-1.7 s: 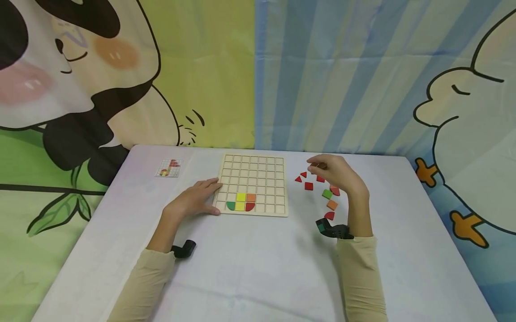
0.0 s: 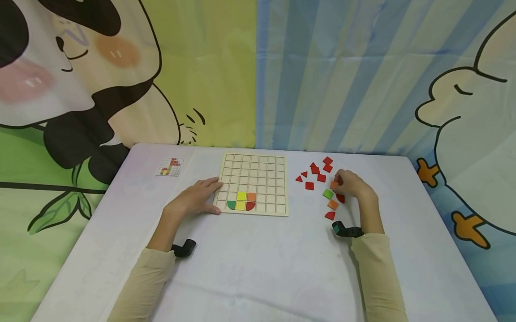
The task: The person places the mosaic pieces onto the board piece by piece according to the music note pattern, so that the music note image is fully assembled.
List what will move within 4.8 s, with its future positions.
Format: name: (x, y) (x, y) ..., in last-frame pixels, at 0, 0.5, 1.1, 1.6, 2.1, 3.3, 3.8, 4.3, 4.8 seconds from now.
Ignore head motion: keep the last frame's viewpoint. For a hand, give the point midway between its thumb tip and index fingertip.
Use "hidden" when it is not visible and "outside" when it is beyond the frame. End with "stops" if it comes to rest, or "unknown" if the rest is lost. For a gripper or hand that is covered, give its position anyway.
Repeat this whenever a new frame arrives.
orange square tile: (335, 185) (323, 172) (256, 186) (233, 194) stops
right hand: (333, 187) (322, 174) (254, 187) (229, 194) (228, 196) (230, 196) (237, 183) (275, 164) (298, 163)

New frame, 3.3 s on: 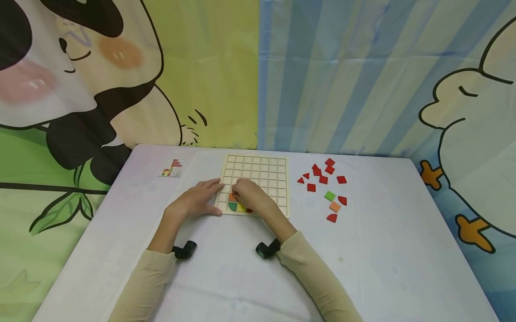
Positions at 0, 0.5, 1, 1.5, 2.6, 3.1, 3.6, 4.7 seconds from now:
green square tile: (330, 196) (330, 196) (330, 196) (330, 196) (330, 196) (330, 195) (331, 194) (290, 180)
right hand: (231, 198) (239, 184) (277, 166) (300, 165) (342, 184) (328, 198) (330, 197) (286, 184)

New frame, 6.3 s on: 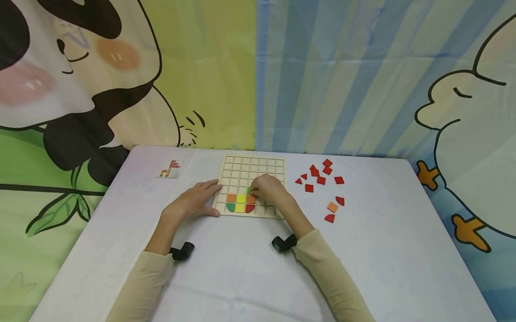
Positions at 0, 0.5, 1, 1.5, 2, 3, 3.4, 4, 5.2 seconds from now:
red quarter-circle tile: (340, 200) (340, 200) (340, 200) (340, 200) (340, 200) (305, 174) (280, 178) (256, 184) (232, 190)
right hand: (249, 196) (252, 191) (321, 168) (340, 196) (338, 202) (298, 173) (274, 181) (253, 181) (230, 188)

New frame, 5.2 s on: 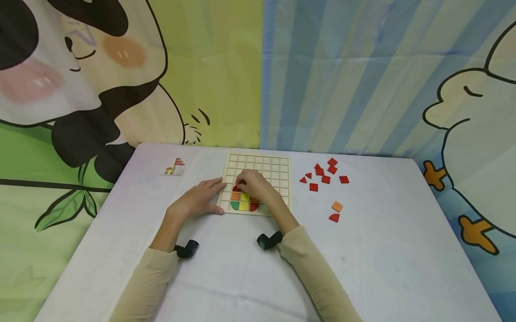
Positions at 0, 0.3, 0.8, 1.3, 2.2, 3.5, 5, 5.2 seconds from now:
red quarter-circle tile: (335, 217) (335, 217) (335, 217) (334, 217) (334, 217) (250, 187) (245, 189) (246, 190)
right hand: (234, 187) (236, 187) (237, 186) (272, 179) (331, 221) (247, 184) (240, 188) (239, 188)

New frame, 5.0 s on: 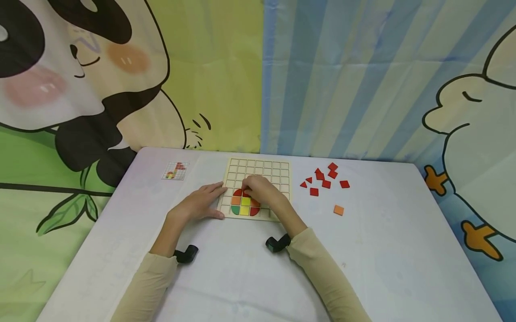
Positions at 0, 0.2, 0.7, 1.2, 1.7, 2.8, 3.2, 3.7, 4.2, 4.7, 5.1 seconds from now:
orange square tile: (339, 210) (339, 210) (339, 210) (339, 210) (339, 210) (338, 209) (329, 195) (268, 174) (257, 183) stops
right hand: (240, 192) (240, 192) (242, 196) (269, 170) (316, 169) (337, 212) (323, 203) (267, 175) (254, 182) stops

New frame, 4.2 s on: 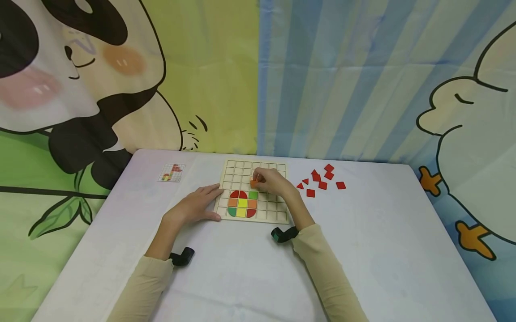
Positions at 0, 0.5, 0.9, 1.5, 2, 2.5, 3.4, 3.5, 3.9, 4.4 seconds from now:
red square tile: (322, 185) (322, 185) (322, 185) (322, 185) (322, 185) (322, 185) (317, 173) (305, 164) (255, 177) (254, 179)
right hand: (251, 184) (251, 187) (251, 187) (260, 179) (332, 172) (322, 179) (312, 174) (300, 168) (254, 176) (252, 178)

